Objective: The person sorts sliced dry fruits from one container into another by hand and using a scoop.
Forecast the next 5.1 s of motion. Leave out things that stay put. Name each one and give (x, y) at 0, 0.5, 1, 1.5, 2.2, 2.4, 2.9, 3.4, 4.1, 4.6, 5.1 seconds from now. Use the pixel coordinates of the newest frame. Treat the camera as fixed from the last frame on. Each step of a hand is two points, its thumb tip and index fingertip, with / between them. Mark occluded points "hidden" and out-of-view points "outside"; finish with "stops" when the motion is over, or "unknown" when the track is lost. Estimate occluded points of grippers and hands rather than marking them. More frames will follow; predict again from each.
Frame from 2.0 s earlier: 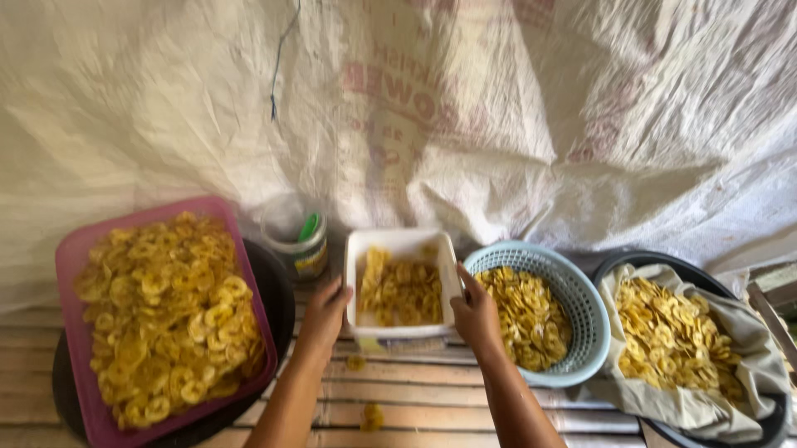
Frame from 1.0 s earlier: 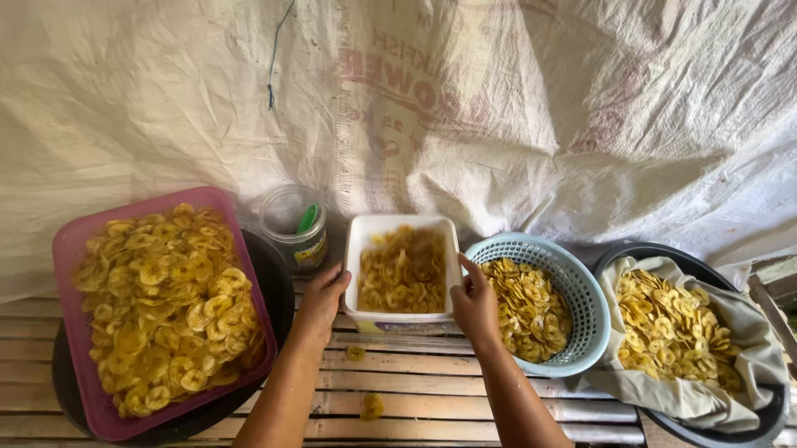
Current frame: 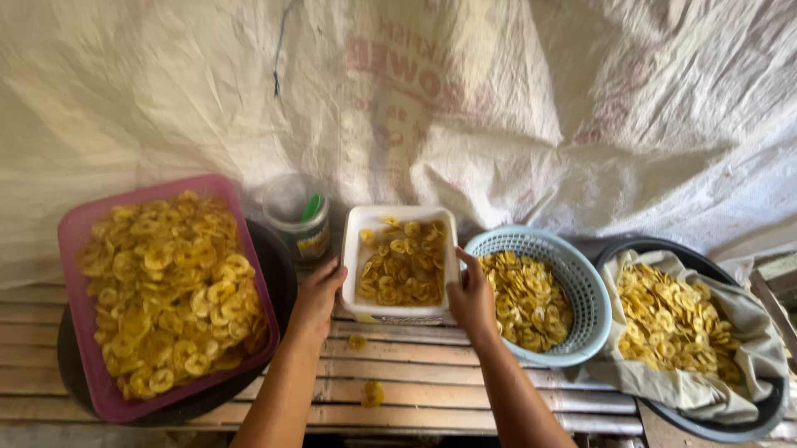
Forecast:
right hand: (455, 289)/(460, 256) (454, 289)/(461, 256) (458, 292)/(463, 256) (457, 295)/(465, 257) (465, 290)/(478, 252) (464, 295)/(473, 256) (464, 291)/(472, 249) (463, 293)/(471, 253) (463, 298)/(467, 263) (458, 300)/(462, 268) (457, 293)/(464, 258)

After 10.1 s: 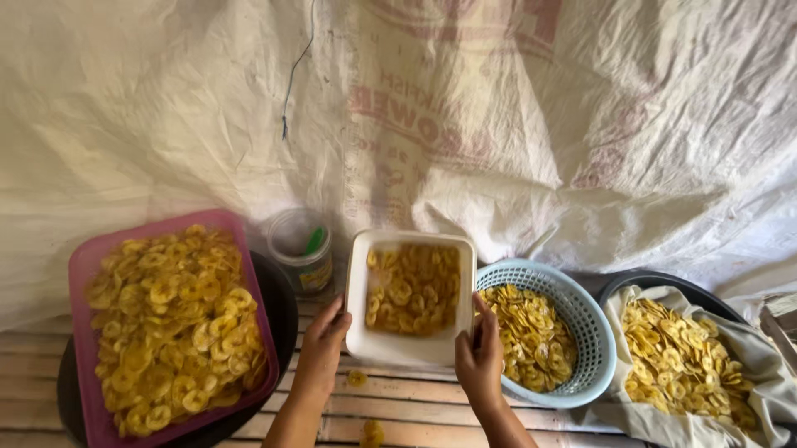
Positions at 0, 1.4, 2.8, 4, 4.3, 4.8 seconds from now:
left hand: (349, 314)/(348, 294) (357, 315)/(363, 303) (354, 311)/(349, 291) (352, 317)/(349, 303) stops

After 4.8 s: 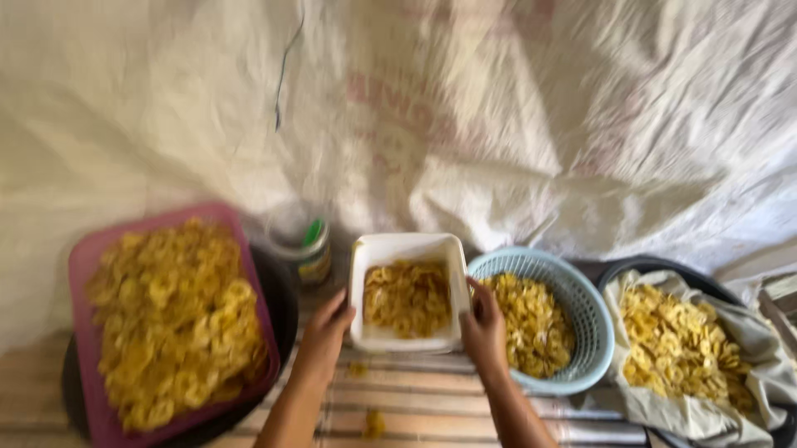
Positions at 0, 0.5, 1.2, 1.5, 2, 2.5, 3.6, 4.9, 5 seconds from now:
left hand: (354, 307)/(349, 288) (349, 302)/(345, 279) (353, 301)/(347, 286) (376, 294)/(375, 258) (356, 270)/(354, 255) (351, 288)/(350, 281) (354, 294)/(351, 285) (355, 294)/(353, 284) (354, 290)/(351, 275)
right hand: (467, 316)/(471, 278) (466, 316)/(476, 278) (459, 317)/(463, 284) (454, 309)/(465, 273) (461, 299)/(466, 265) (458, 309)/(462, 275) (464, 310)/(465, 278) (466, 317)/(469, 286) (469, 311)/(478, 276)

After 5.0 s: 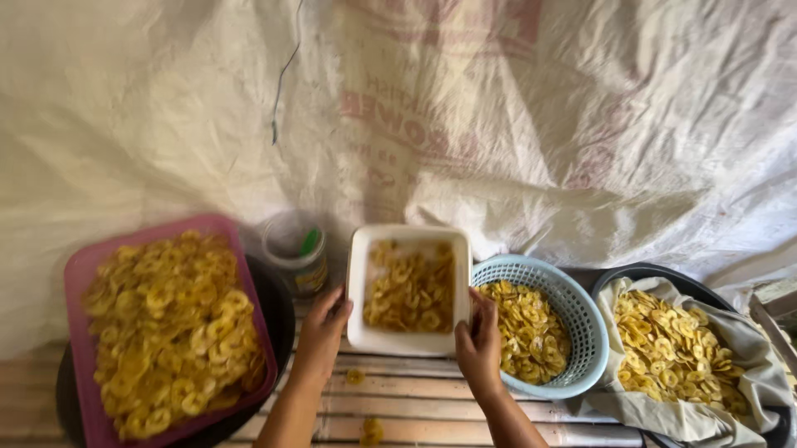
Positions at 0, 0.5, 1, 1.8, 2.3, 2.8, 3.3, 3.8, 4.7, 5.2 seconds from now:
white plastic cracker tub: (408, 290) (406, 293) (406, 297) (408, 296) (409, 293) (405, 290) (407, 294) (408, 301) (402, 317) (404, 316)
right hand: (464, 322)/(471, 288) (461, 322)/(468, 289) (462, 328)/(468, 292) (461, 329)/(468, 296) (462, 328)/(470, 296) (459, 325)/(468, 292) (463, 328)/(470, 295) (463, 332)/(471, 300) (455, 338)/(458, 308) (457, 333)/(458, 303)

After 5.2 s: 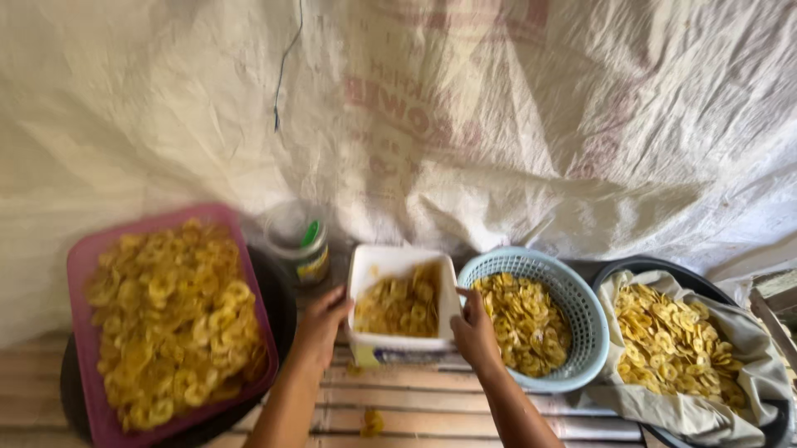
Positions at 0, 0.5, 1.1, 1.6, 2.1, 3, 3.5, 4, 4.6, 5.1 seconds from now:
white plastic cracker tub: (403, 302) (400, 301) (407, 283) (403, 286) (405, 280) (635, 237) (586, 267) (582, 275) (605, 272) (616, 270)
left hand: (351, 300)/(351, 287) (348, 303)/(348, 289) (352, 303)/(348, 286) (349, 307)/(346, 286) (352, 295)/(346, 277) (471, 307)/(465, 288) (465, 310)/(465, 289) stops
right hand: (456, 319)/(457, 290) (456, 320)/(457, 291) (461, 314)/(467, 282) (460, 312)/(467, 280) (457, 304)/(463, 273) (659, 280)/(664, 267) (633, 328)/(634, 328) (634, 320)/(638, 325) (661, 329)/(660, 332) (669, 338)/(668, 338)

